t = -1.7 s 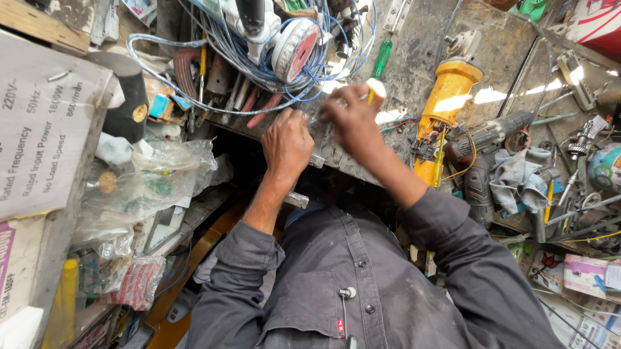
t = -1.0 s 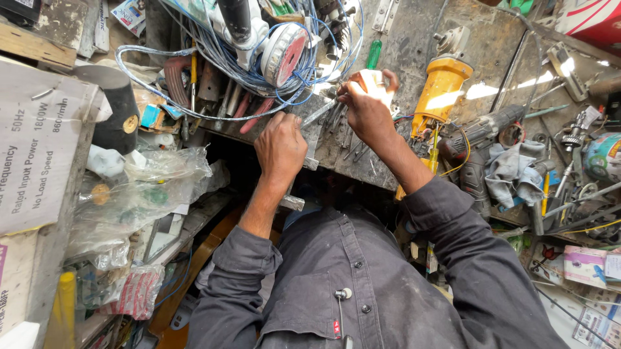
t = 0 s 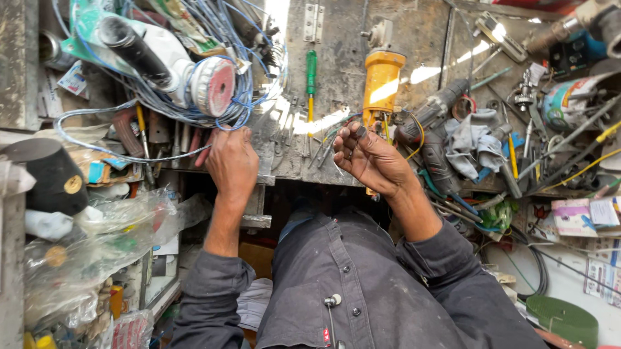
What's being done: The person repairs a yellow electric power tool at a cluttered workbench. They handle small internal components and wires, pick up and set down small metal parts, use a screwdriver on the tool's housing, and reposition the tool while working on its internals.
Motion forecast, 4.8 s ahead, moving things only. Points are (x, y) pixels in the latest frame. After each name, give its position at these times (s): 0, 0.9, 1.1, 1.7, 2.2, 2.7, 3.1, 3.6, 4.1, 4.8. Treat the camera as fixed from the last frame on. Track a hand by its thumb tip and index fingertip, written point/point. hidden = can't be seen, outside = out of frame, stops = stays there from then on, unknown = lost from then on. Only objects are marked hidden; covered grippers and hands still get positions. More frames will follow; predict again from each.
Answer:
small carbon brush with lead: (360, 132) (391, 172) (388, 178) (380, 166) hidden hidden hidden hidden hidden hidden
flat metal file: (264, 114) (243, 130) stops
left hand: (249, 131)/(246, 132) (385, 185)/(387, 162) (391, 184)/(393, 169) (380, 165)/(381, 162) (379, 115)/(381, 112) (372, 116)/(375, 112) (367, 119)/(379, 113) (369, 123)/(379, 113) (369, 119)/(383, 112) (371, 120)/(385, 112)
right hand: (365, 134)/(356, 130) (396, 172)/(390, 167) (393, 179)/(389, 172) (381, 172)/(382, 163) (377, 140)/(389, 134) stops

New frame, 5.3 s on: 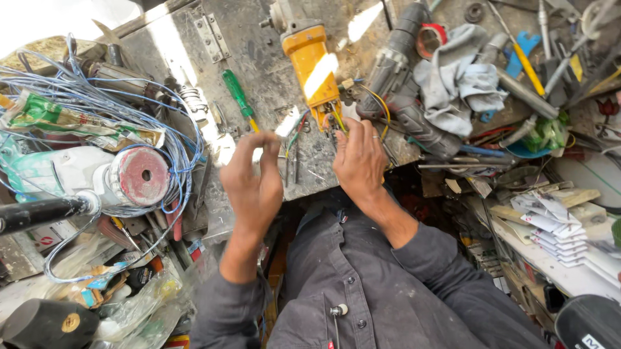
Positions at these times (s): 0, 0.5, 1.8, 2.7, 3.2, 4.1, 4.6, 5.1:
small carbon brush with lead: hidden (249, 151) (239, 150) (250, 149) (269, 147) (286, 180) (313, 177) (310, 175)
flat metal file: (203, 187) (203, 187) (203, 187) (203, 187) (203, 187) (203, 187) (203, 187) (210, 163)
left hand: (272, 142)/(271, 140) (247, 149)/(244, 146) (231, 158)/(233, 148) (246, 155)/(241, 153) (261, 149)/(260, 146) (274, 185)/(277, 180) (205, 200)/(197, 192) (201, 197)/(202, 195)
right hand: (339, 132)/(346, 120) (342, 127)/(347, 118) (343, 128)/(355, 120) (342, 128)/(352, 119) (338, 124)/(347, 114) (289, 179)/(290, 157) (323, 178)/(311, 169) (316, 175)/(307, 167)

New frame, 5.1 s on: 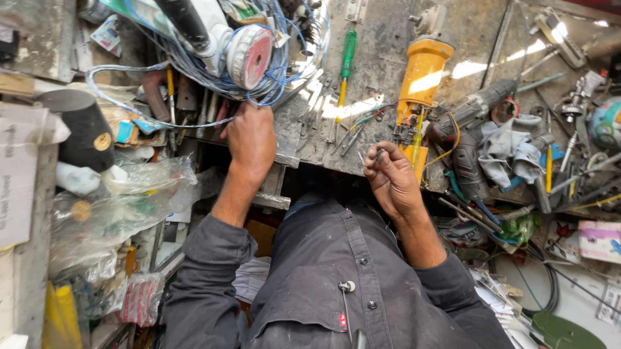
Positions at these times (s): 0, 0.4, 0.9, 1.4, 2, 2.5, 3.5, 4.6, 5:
small carbon brush with lead: (378, 154) (362, 150) (312, 105) (297, 96) (301, 94) (304, 92) hidden (306, 94) (305, 94)
flat metal file: (290, 95) (283, 101) (285, 109) (287, 111) (289, 112) (290, 110) (288, 112) (291, 111) (292, 109)
left hand: (261, 118)/(261, 118) (265, 121)/(266, 107) (273, 132)/(266, 131) (272, 127)/(268, 126) stops
right hand: (385, 156)/(380, 146) (364, 155)/(362, 147) (315, 106)/(314, 98) (306, 98)/(298, 93) (309, 96)/(299, 95) (316, 98)/(301, 93) (312, 97)/(299, 93) (311, 95)/(308, 89) (312, 98)/(307, 93)

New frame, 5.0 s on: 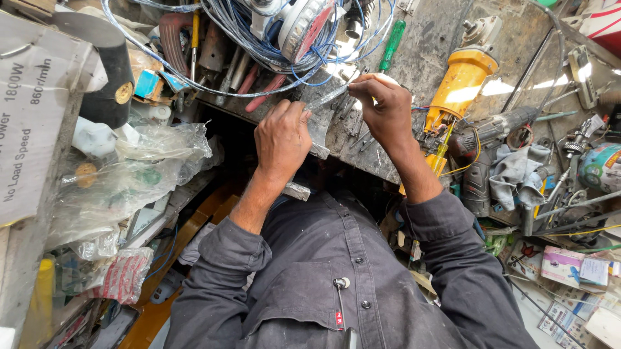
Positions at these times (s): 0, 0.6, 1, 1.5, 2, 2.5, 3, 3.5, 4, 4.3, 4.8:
small carbon brush with lead: (348, 85) hidden hidden hidden hidden hidden (377, 88) (402, 112) (381, 93) (350, 84) hidden
right hand: (355, 90)/(352, 85) (352, 88)/(347, 88) (352, 88)/(344, 87) (352, 93)/(341, 88) (346, 93)/(339, 89) (350, 93)/(340, 87) (380, 89)/(378, 84) (408, 112)/(400, 109) (386, 99)/(387, 88) (357, 91)/(354, 84) (354, 88)/(348, 82)

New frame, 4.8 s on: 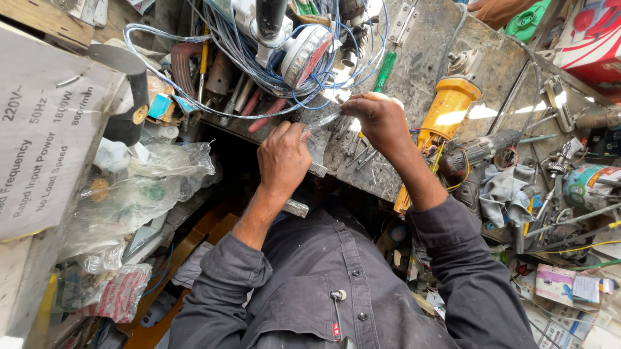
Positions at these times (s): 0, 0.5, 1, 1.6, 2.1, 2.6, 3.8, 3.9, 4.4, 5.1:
small carbon brush with lead: hidden hidden hidden hidden hidden hidden (389, 133) (389, 133) (340, 102) hidden
right hand: (350, 112)/(344, 107) (351, 111)/(345, 108) (346, 112)/(340, 109) (347, 114)/(338, 113) (345, 113)/(337, 111) (353, 111)/(342, 109) (396, 138)/(392, 121) (395, 138)/(393, 123) (352, 111)/(343, 103) (351, 113)/(343, 111)

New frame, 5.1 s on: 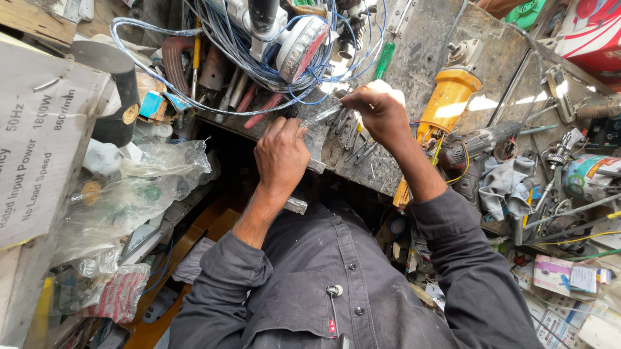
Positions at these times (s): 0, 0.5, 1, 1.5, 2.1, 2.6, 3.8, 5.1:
small carbon brush with lead: hidden hidden hidden (358, 95) (363, 103) (342, 101) (342, 104) hidden
right hand: (348, 106)/(340, 104) (347, 108)/(339, 104) (340, 105)/(333, 102) (363, 103)/(363, 93) (370, 108)/(366, 98) (348, 105)/(347, 101) (346, 113)/(335, 108) (360, 108)/(346, 104)

